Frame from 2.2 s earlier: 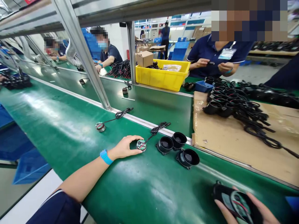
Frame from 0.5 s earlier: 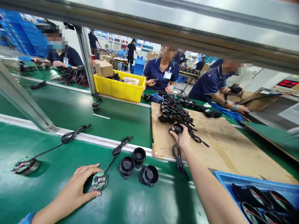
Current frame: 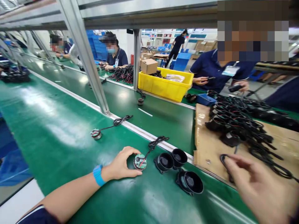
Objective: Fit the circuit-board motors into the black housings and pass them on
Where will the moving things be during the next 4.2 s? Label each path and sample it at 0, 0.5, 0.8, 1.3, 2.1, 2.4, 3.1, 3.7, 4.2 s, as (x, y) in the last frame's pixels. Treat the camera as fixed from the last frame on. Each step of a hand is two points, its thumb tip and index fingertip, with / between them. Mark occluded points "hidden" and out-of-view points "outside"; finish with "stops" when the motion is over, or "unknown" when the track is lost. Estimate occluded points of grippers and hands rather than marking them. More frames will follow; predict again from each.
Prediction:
circuit-board motor with cable: (140, 162) outside outside outside outside outside outside outside outside
round black housing: (164, 162) (164, 162) (164, 162) (164, 162) outside outside outside outside outside
left hand: (141, 175)/(140, 156) outside/(146, 202) outside outside/(163, 207) outside/(174, 217) outside/(167, 219) outside outside outside/(197, 183)
right hand: (223, 163)/(224, 157) outside/(145, 201) outside outside outside outside outside outside outside/(219, 222)

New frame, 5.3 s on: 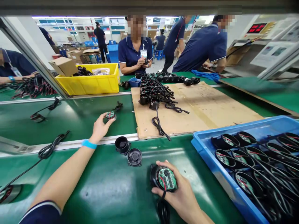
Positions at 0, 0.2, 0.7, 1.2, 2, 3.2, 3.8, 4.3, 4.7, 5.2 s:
circuit-board motor with cable: (166, 179) (161, 175) (158, 178) (156, 179) (154, 182) (155, 185) (173, 196) (171, 195) (170, 198) (169, 193)
round black housing: (160, 177) (158, 176) (153, 181) (152, 180) (148, 183) (153, 189) (170, 195) (168, 194) (168, 198) (167, 193)
circuit-board motor with cable: (109, 117) (92, 144) (76, 171) stops
left hand: (114, 119)/(109, 114) (92, 148)/(88, 140) (141, 204)/(142, 174) (153, 189)/(152, 174) (160, 205)/(152, 176) (156, 210)/(151, 171) outside outside outside outside
right hand: (153, 186)/(156, 165) (153, 187)/(154, 166) (170, 184)/(168, 169) (149, 183)/(161, 171) (158, 197)/(158, 181) (162, 206)/(161, 176) (169, 208)/(179, 181) (167, 208)/(175, 184) (166, 211)/(173, 188) (167, 207)/(174, 183)

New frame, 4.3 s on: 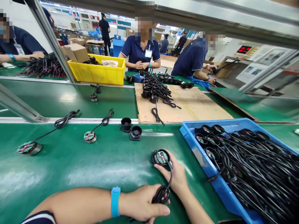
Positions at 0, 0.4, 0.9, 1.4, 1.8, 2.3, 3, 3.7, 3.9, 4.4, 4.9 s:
circuit-board motor with cable: (162, 157) (161, 160) (160, 158) (179, 164) (156, 155) (159, 153) (154, 98) stops
round black housing: (160, 159) (159, 161) (159, 159) (172, 162) (155, 156) (159, 153) (154, 99) stops
circuit-board motor with cable: (94, 98) (94, 98) (94, 98) (94, 98) (94, 98) (94, 98) (94, 98) (134, 88) (145, 77) (150, 158) (152, 197)
left hand: (173, 219)/(170, 207) (171, 220)/(171, 206) (172, 215)/(170, 205) (171, 217)/(170, 205) (168, 210)/(166, 197) (163, 163)/(162, 145) (151, 98)/(150, 93) (134, 98)/(131, 96) (141, 104)/(138, 93) (152, 171)/(151, 144) (153, 217)/(148, 183)
right hand: (159, 165)/(166, 151) (158, 166)/(164, 153) (158, 165)/(165, 150) (157, 162)/(166, 148) (168, 175)/(165, 165) unknown

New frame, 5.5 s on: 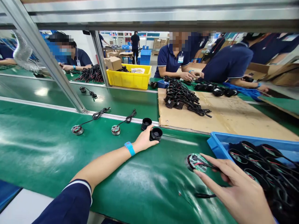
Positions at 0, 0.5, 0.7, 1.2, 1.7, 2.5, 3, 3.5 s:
round black housing: (156, 134) (150, 161) (150, 162) (149, 162) (153, 167) (175, 170) (181, 171) (178, 171)
circuit-board motor with cable: (197, 163) (155, 158) (153, 158) (154, 160) (158, 166) (180, 168) stops
left hand: (159, 145)/(155, 127) (158, 178)/(156, 155) (158, 179)/(156, 157) (158, 178)/(156, 156) (160, 184)/(159, 160) (183, 190)/(180, 162) (185, 189)/(182, 162) (184, 212)/(172, 202)
right hand: (199, 172)/(201, 156) (159, 166)/(160, 152) (156, 164)/(158, 152) (155, 171)/(160, 153) (176, 182)/(183, 162) outside/(236, 211) (225, 222)/(222, 203) (204, 196)/(200, 179)

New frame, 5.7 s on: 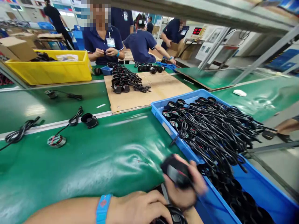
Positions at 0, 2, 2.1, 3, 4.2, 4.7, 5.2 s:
round black housing: (177, 172) (125, 97) stops
circuit-board motor with cable: (181, 175) (125, 95) stops
circuit-board motor with cable: (51, 95) (51, 95) (51, 95) (87, 91) (117, 165) (126, 181) (149, 220)
left hand: outside/(170, 222) (82, 99)/(79, 97) (78, 96)/(73, 93) (91, 97)/(82, 88) (132, 169)/(122, 151) (143, 197)/(129, 172) outside/(143, 212)

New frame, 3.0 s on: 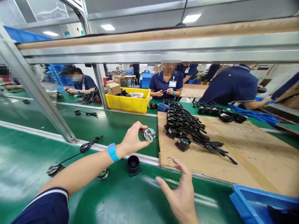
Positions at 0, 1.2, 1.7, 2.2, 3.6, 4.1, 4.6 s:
round black housing: (134, 165) (134, 165) (134, 165) (134, 165) (134, 165) (136, 200) outside
circuit-board motor with cable: (149, 134) hidden hidden hidden hidden outside outside

